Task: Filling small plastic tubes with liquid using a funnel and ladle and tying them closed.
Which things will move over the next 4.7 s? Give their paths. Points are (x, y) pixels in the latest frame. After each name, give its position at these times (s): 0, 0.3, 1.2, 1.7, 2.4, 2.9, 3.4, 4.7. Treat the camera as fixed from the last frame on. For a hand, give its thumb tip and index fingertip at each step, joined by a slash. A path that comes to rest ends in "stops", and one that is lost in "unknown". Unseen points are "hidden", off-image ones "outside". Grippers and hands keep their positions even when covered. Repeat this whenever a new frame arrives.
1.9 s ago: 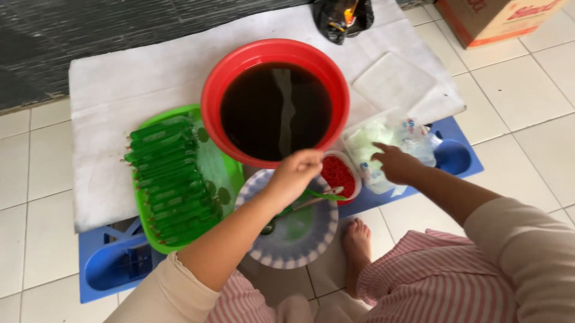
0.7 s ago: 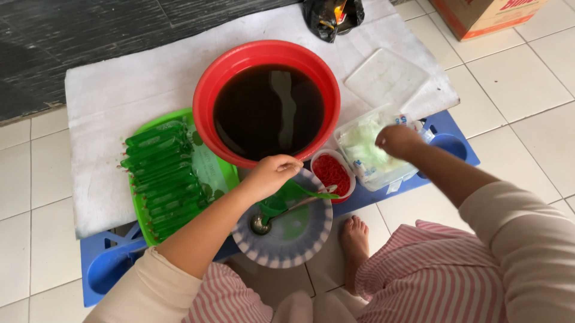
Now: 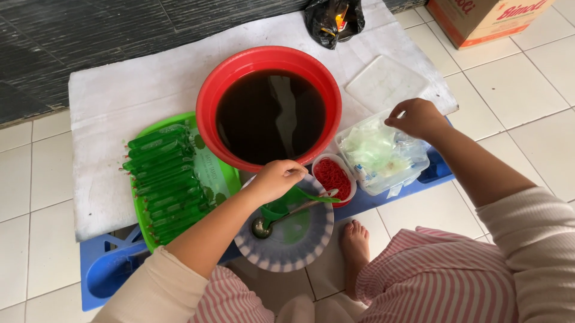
small clear plastic tube bag: hidden (389, 136) (348, 100) (279, 122) (271, 161) (248, 157) (224, 170) hidden
green plastic funnel: (274, 211) (274, 211) (274, 211) (274, 211) (274, 211) (272, 208) (260, 155) (249, 170)
left hand: (305, 175)/(306, 172) (344, 185)/(342, 185) (396, 180)/(399, 167) (261, 108)/(279, 96) (287, 168)/(274, 128) (255, 164)/(252, 154) (232, 182)/(230, 165) (246, 190)/(246, 181)
right hand: (388, 122)/(392, 119) (378, 121)/(382, 117) (388, 82)/(375, 71) (329, 157)/(308, 143) (278, 158)/(280, 156) (288, 233)/(279, 224) (280, 168)/(268, 166) (285, 178)/(290, 170)

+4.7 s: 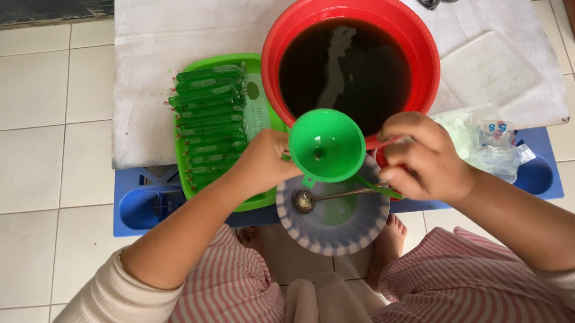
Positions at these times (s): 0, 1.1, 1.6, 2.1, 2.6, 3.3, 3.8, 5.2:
green plastic funnel: (326, 146) (306, 116) (298, 106) (285, 103) (301, 100) (289, 92) (286, 91) (297, 102)
green plastic ladle: (371, 186) (354, 94) (328, 116) (328, 107) (319, 82) (349, 62) (325, 115) (301, 74)
left hand: (317, 168)/(318, 158) (310, 128)/(303, 114) (295, 125)/(291, 115) (281, 124)/(270, 114) (302, 123)/(293, 111) (291, 118)/(287, 104) (288, 113)/(286, 101) (298, 122)/(298, 113)
right hand: (383, 172)/(385, 162) (377, 80)/(381, 80) (345, 103)/(350, 106) (352, 90)/(355, 100) (345, 60)/(353, 69) (377, 54)/(384, 53) (345, 102)/(352, 106) (328, 55)/(336, 41)

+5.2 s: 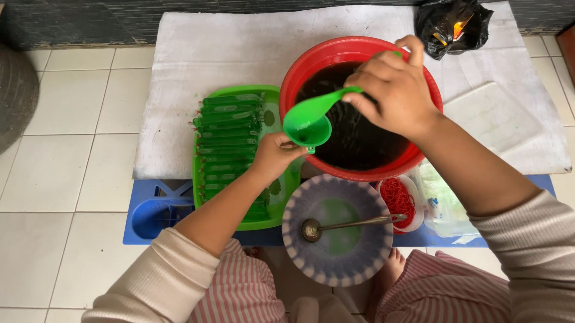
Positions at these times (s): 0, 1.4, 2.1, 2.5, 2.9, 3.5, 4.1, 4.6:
green plastic funnel: (309, 132) (303, 126) (306, 135) (302, 131) (297, 125) (297, 126) (308, 127) (302, 130)
green plastic ladle: (315, 109) (354, 106) (316, 122) (323, 110) (357, 131) (340, 138) (331, 101) (313, 121)
left hand: (309, 150)/(310, 142) (305, 148)/(304, 136) (310, 146)/(300, 153) (309, 147)/(307, 140) (303, 145)/(300, 134) (305, 144)/(301, 134) (313, 146)/(312, 134) (307, 142)/(290, 153)
right hand: (340, 95)/(347, 84) (384, 95)/(383, 107) (340, 101)/(350, 102) (353, 96)/(357, 88) (381, 124)/(386, 124) (362, 131)/(368, 140) (361, 88)/(368, 90) (343, 105)/(357, 106)

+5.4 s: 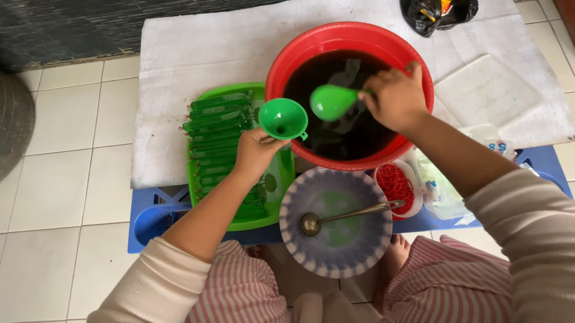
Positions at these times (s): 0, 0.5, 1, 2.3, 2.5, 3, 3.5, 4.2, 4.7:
small clear plastic tube bag: hidden hidden hidden hidden hidden (289, 160) (298, 164) (304, 158) (308, 154)
green plastic funnel: (283, 119) (282, 119) (283, 119) (281, 117) (276, 111) (280, 118) (300, 123) (337, 139) (346, 226)
green plastic ladle: (336, 100) (336, 137) (333, 84) (344, 105) (361, 128) (383, 140) (366, 200) (350, 196) (350, 196)
left hand: (291, 138)/(288, 128) (292, 137)/(287, 128) (291, 139)/(289, 130) (290, 136)/(286, 126) (285, 133)/(284, 123) (289, 141)/(293, 135) (306, 146)/(307, 138) (322, 160)/(326, 154) (321, 133)/(322, 123)
right hand: (362, 95)/(369, 91) (357, 124)/(362, 127) (361, 67)/(371, 73) (375, 92)/(376, 96) (391, 119)/(393, 115) (412, 162)/(410, 155) (396, 205)/(391, 198) (363, 162)/(351, 151) (359, 223)/(354, 221)

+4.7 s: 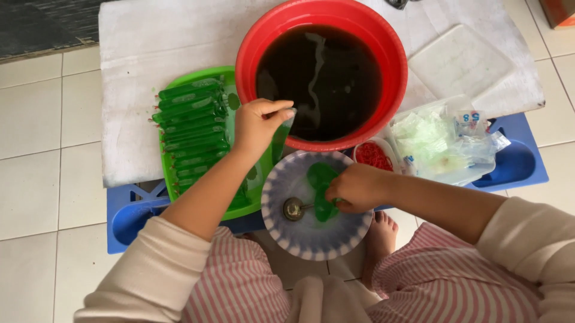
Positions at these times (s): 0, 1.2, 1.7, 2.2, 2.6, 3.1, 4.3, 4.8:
small clear plastic tube bag: (281, 136) (293, 126) (286, 145) (275, 194) (284, 168) (311, 230) (324, 161) (338, 144)
green plastic funnel: (325, 206) (329, 219) (324, 218) stops
left hand: (293, 113)/(292, 103) (307, 107)/(301, 94) (291, 134)/(283, 124) (286, 161)/(283, 123) (292, 172)/(291, 175) (329, 194)/(336, 196) (301, 122)/(312, 121) (319, 127)/(329, 138)
right hand: (338, 202)/(333, 201) (346, 210)/(332, 210) (299, 132)/(286, 110) (282, 156)/(277, 153) (286, 156)/(279, 146) (357, 188)/(288, 163) (318, 172)/(302, 155) (327, 152)/(327, 128)

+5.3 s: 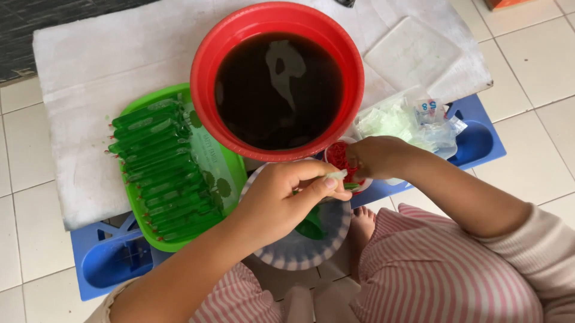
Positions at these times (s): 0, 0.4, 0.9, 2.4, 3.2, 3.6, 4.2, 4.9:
small clear plastic tube bag: (334, 179) (316, 152) (300, 149) (237, 118) (301, 228) (266, 158) (276, 225) (348, 176)
red rubber band: hidden hidden (350, 161) (251, 173) (277, 182) (267, 177) (268, 181) (268, 165)
left hand: (335, 178)/(349, 180) (326, 166)/(338, 165) (310, 161)/(323, 160) (236, 116)/(254, 122) (264, 180)/(243, 192) (261, 153)/(258, 168) (264, 162)/(256, 178) (252, 141)/(252, 156)
right hand: (357, 175)/(354, 163) (345, 157)/(345, 156) (351, 160)/(352, 160) (305, 176)/(302, 186) (304, 155)/(292, 156) (277, 201)/(275, 181) (282, 179)/(281, 175) (291, 201)/(269, 165)

